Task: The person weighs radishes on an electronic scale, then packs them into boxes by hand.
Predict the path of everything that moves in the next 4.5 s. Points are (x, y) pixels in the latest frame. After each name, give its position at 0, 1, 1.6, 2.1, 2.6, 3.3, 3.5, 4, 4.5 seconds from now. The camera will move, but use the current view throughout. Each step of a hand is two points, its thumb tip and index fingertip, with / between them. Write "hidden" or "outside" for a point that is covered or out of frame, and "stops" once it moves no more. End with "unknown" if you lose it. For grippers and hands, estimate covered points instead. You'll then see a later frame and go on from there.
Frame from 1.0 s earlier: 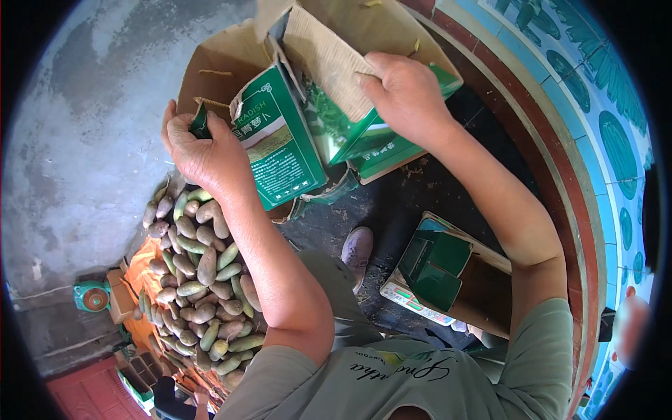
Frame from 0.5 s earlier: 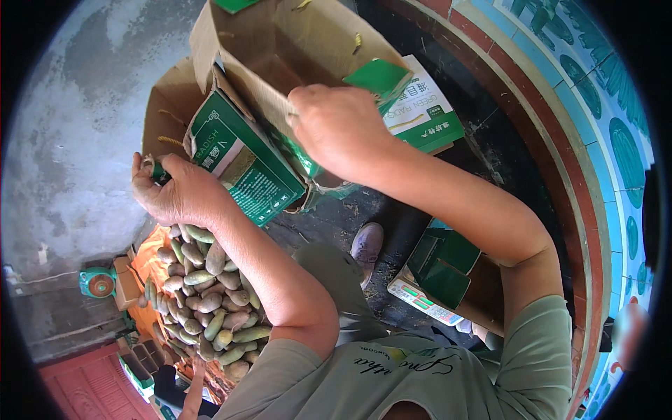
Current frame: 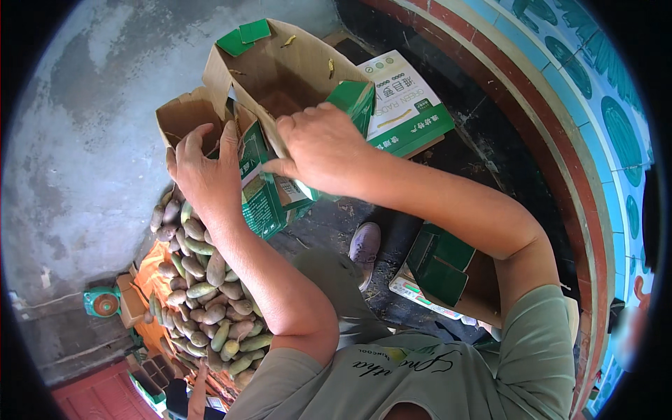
open radish box with green flaps: (289, 100) (332, 88) (329, 93) (322, 92) (323, 93) (312, 101) (308, 101) (313, 108) (313, 113)
white and green radish gift box with yellow handle: (401, 105) (401, 105) (407, 109) (392, 104) (390, 101) (415, 103) (411, 102) (426, 126) (455, 128)
left hand: (225, 127)/(207, 131) (327, 97)/(286, 74) (293, 110)/(271, 81) (282, 114)/(264, 85) (283, 116)/(267, 88) (274, 115)/(258, 89) (274, 115)/(258, 92) (277, 116)/(261, 91) (278, 119)/(255, 92)
right hand: (278, 163)/(301, 137) (331, 135)/(328, 121) (443, 126)/(446, 123) (415, 127)/(418, 129) (406, 122)/(407, 124) (432, 115)/(430, 113) (426, 116)/(425, 112) (428, 117)/(426, 119) (459, 114)/(451, 114)

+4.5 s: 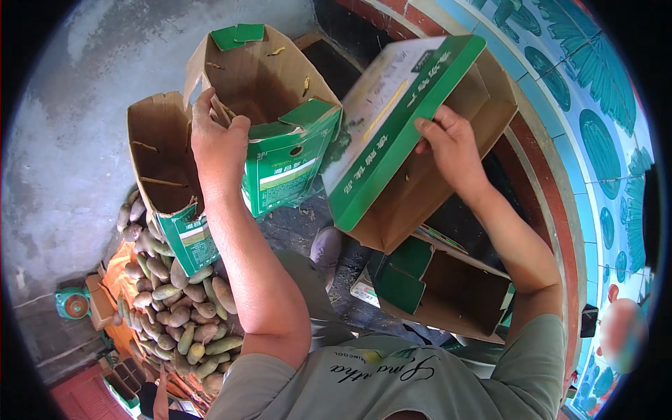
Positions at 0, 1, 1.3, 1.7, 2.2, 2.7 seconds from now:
green and white radish box with brown flap: (170, 184) (170, 184) (170, 184) (170, 184) (170, 184) (229, 134)
open radish box with green flaps: (269, 118) (268, 118) (276, 104) (366, 59) (360, 70) (361, 116)
white and green radish gift box with yellow handle: (415, 136) (496, 119) (503, 122) (529, 118) (528, 116) (522, 114)
left hand: (234, 123)/(213, 94) (220, 120)/(214, 90) (215, 116)/(208, 82) (315, 68)/(319, 45) (362, 85)/(356, 72) (320, 98)/(305, 83)
right hand: (421, 122)/(412, 121) (587, 133)/(577, 124) (602, 167)/(595, 154) (602, 200)/(593, 191) (595, 206)/(591, 192) (588, 197)/(584, 185)

